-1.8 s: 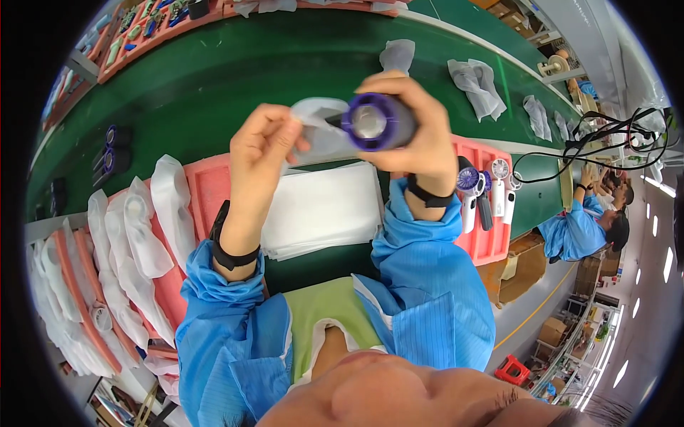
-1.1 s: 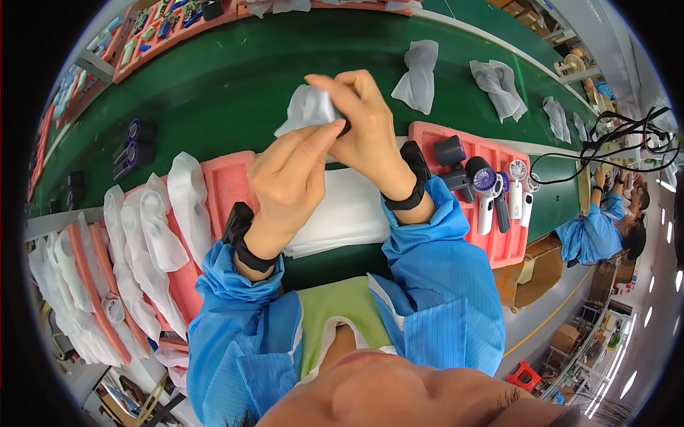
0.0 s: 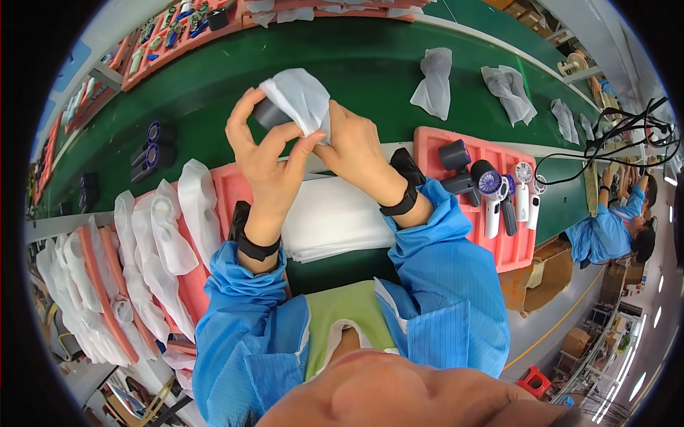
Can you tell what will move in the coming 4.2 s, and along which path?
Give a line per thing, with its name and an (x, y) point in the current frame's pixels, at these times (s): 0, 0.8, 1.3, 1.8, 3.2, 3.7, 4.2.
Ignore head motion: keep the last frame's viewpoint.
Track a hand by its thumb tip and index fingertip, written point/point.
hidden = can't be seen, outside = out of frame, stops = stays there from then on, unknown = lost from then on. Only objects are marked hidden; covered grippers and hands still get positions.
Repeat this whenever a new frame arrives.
gray and purple handheld fan: (280, 110) (363, 75) (417, 79) stops
gray and purple handheld fan: (153, 159) (153, 159) (153, 159) (161, 191) (309, 141) (330, 113) (280, 114)
translucent white sleeve bag: (299, 101) (363, 77) (417, 79) stops
translucent white sleeve bag: hidden hidden hidden hidden (292, 117) (319, 103) (292, 99)
left hand: (307, 127)/(296, 121) (316, 169)/(309, 161) (378, 241)/(374, 227) (376, 234)/(377, 216) (274, 128)/(269, 118) (323, 136)/(312, 102) (256, 134)/(235, 104)
right hand: (314, 137)/(322, 109) (339, 124)/(345, 113) (197, 179)/(186, 159) (169, 200)/(168, 173) (313, 154)/(287, 108) (309, 124)/(326, 79) (294, 146)/(295, 106)

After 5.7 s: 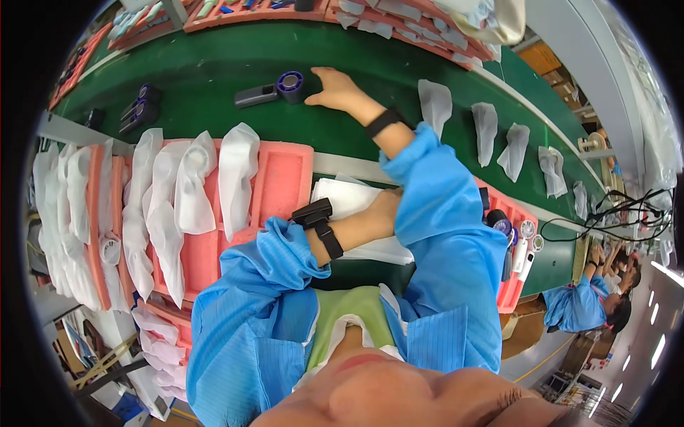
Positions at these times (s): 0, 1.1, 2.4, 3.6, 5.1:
gray and purple handheld fan: (276, 91) (495, 170) (409, 118) (401, 108) (431, 99)
translucent white sleeve bag: hidden (412, 174) (382, 106) (393, 108) (434, 100)
left hand: (413, 225)/(415, 206) (426, 163)/(420, 163) (412, 121)/(422, 90) (392, 100)/(385, 97) (443, 207)/(439, 200)
right hand: (305, 102)/(311, 71) (499, 190)/(504, 149) (402, 132)/(422, 99) (409, 134)/(422, 117) (507, 199)/(517, 186)

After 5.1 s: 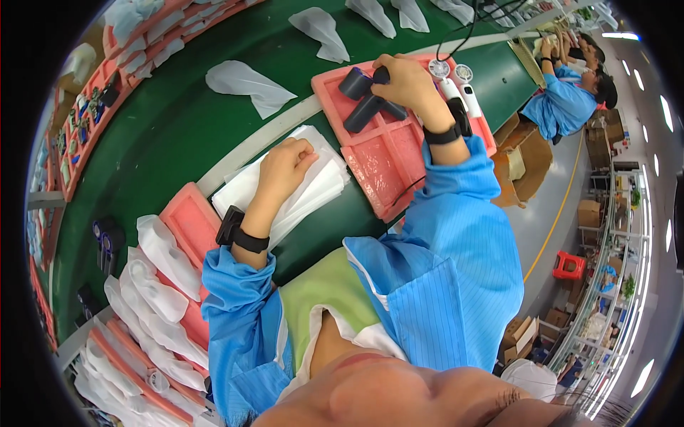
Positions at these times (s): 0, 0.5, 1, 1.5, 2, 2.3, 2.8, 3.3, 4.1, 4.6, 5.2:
gray and purple handheld fan: (370, 102) (199, 125) (220, 95) (227, 112) (230, 199) hidden hidden hidden hidden hidden hidden
gray and purple handheld fan: (361, 88) (361, 88) (361, 88) (361, 88) (361, 88) (361, 88) (361, 88) (361, 88) (361, 88) (368, 91) (277, 82)
left hand: (313, 157)/(305, 155) (276, 177)/(268, 174) (253, 149)/(239, 138) (237, 143)/(232, 129) (204, 205)/(189, 162) (169, 232)/(173, 200) (166, 224)/(185, 215) (178, 195)/(197, 192) (317, 160)/(305, 155) (321, 160)/(313, 159) (220, 144)/(219, 145)
right hand: (373, 90)/(374, 68) (224, 121)/(197, 108) (242, 105)/(227, 70) (265, 113)/(229, 78) (298, 188)/(252, 149) unknown

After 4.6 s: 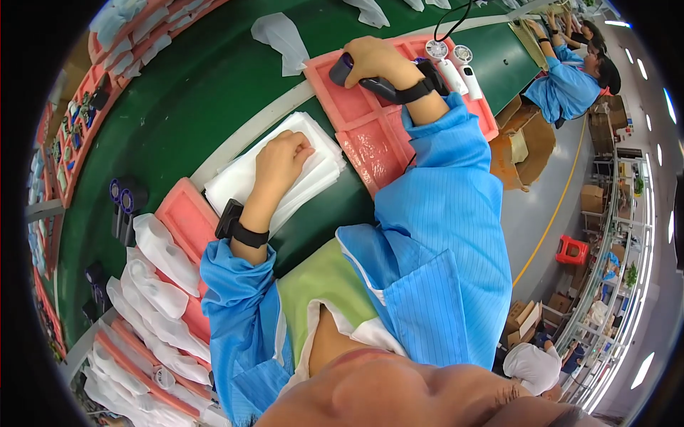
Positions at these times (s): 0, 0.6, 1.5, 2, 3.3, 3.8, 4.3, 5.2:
gray and purple handheld fan: (358, 76) (226, 80) (180, 116) (170, 122) (194, 122) (246, 58) stops
gray and purple handheld fan: (129, 208) (129, 208) (129, 208) (129, 208) (129, 208) (129, 208) (149, 165) (199, 134)
translucent white sleeve bag: hidden (200, 164) (160, 125) (175, 96) (182, 126) (230, 65) stops
left hand: (311, 151)/(302, 150) (201, 145)/(201, 147) (203, 165)/(198, 143) (182, 128)/(164, 111) (157, 152)/(151, 156) (296, 177)/(284, 164) (286, 167)/(283, 158) (164, 142)/(166, 137)
right hand: (348, 84)/(346, 56) (264, 96)/(244, 39) (186, 136)/(174, 91) (199, 138)/(186, 91) (223, 140)/(214, 117) (185, 152)/(169, 126) (167, 172)/(150, 140) (216, 147)/(178, 120)

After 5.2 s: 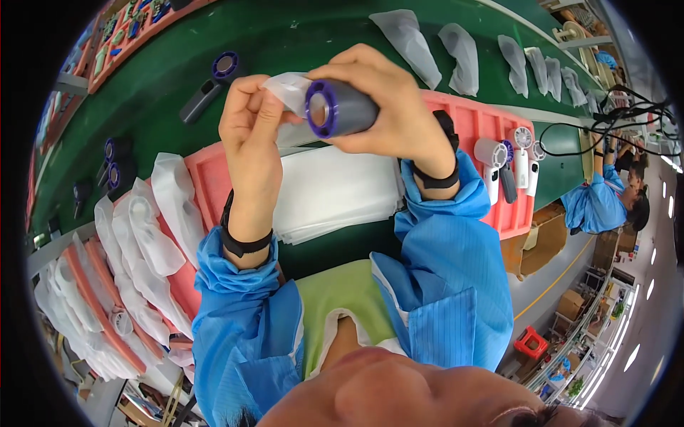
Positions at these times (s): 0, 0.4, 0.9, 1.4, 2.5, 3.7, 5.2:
gray and purple handheld fan: (333, 108) (297, 132) (327, 102) (297, 83) (430, 38) stops
gray and purple handheld fan: (214, 81) (214, 81) (214, 81) (214, 81) (214, 81) (467, 118) (293, 108)
translucent white sleeve bag: (289, 98) (287, 109) (312, 95) (298, 75) (443, 43) stops
translucent white sleeve bag: hidden hidden hidden hidden hidden (345, 148) (301, 85)
left hand: (279, 87)/(281, 82) (263, 115)/(260, 96) (302, 135)/(296, 98) (249, 119)/(223, 89) (370, 192)/(363, 172) (345, 137)/(342, 129) (294, 114)/(263, 69)
right hand: (340, 135)/(320, 75) (304, 143)/(271, 86) (291, 126)/(307, 72) (293, 126)/(288, 88) (283, 78)/(291, 38) (484, 148)/(473, 79) (308, 132)/(310, 89)

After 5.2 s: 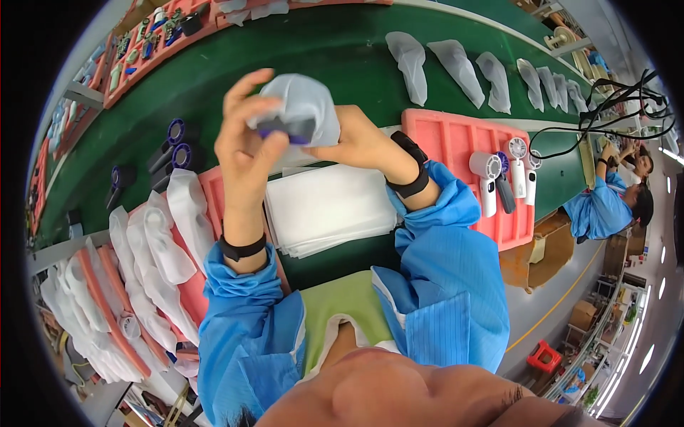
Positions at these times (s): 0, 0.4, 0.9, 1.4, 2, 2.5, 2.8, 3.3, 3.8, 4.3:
gray and purple handheld fan: (291, 125) (307, 84) (366, 54) (415, 65) hidden hidden hidden hidden hidden hidden
gray and purple handheld fan: (503, 187) (503, 187) (503, 187) (512, 168) (511, 176) (392, 144) (352, 132) (379, 101) (346, 142) (318, 156)
translucent white sleeve bag: (299, 107) (303, 82) (360, 52) (397, 58) stops
translucent white sleeve bag: hidden hidden hidden hidden (386, 177) (314, 189) (284, 173) (279, 146) (294, 166) (295, 182)
left hand: (292, 130)/(267, 95) (307, 111)/(294, 105) (392, 149)/(388, 145) (409, 190)/(398, 172) (388, 169)/(378, 164) (327, 140)/(324, 142) (280, 130)/(281, 132) (255, 115)/(262, 110) (276, 126)/(279, 114) (294, 141)/(298, 131)
right hand: (306, 146)/(307, 110) (318, 119)/(333, 97) (378, 88)/(385, 68) (506, 163)/(508, 143) (507, 191)/(530, 157) (385, 171)/(404, 106) (352, 157)/(358, 90) (379, 121)/(402, 71) (356, 158)/(350, 121) (333, 163)/(305, 143)

